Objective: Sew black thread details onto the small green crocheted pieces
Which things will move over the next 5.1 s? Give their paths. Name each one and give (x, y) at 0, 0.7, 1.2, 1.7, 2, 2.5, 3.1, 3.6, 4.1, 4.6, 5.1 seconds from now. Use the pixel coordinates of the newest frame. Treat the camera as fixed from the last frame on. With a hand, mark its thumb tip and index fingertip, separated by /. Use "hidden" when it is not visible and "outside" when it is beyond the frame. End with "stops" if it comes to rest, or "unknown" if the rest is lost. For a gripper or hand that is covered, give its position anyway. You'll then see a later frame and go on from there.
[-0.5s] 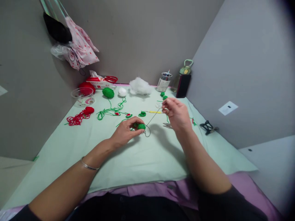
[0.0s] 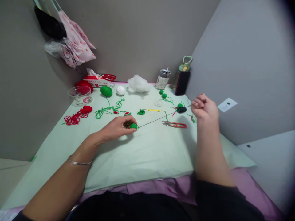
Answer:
small green crocheted piece: (133, 126) (132, 117) (137, 117) (134, 116) (133, 116) (133, 115) (134, 115) (134, 117) (135, 117) (136, 117) (135, 119)
needle with black thread: (190, 106) (143, 117) (153, 111) (150, 116) (150, 121) (144, 115) (139, 119) stops
left hand: (136, 130)/(137, 127) (135, 121)/(136, 115) (137, 120)/(139, 113) (133, 115)/(136, 111) (133, 116)/(135, 112) (133, 115)/(135, 112) (135, 117)/(136, 112) (136, 118)/(136, 114) (137, 118)/(136, 115) (138, 119)/(137, 114) (140, 123)/(139, 118)
right hand: (198, 88)/(204, 97) (143, 118)/(138, 123) (157, 103)/(150, 108) (150, 111)/(146, 111) (151, 108)/(145, 109) (145, 114)/(144, 115) (141, 120)/(138, 121) (140, 120)/(140, 123) (140, 120)/(141, 122) (137, 120)/(144, 123) (141, 119)/(141, 121)

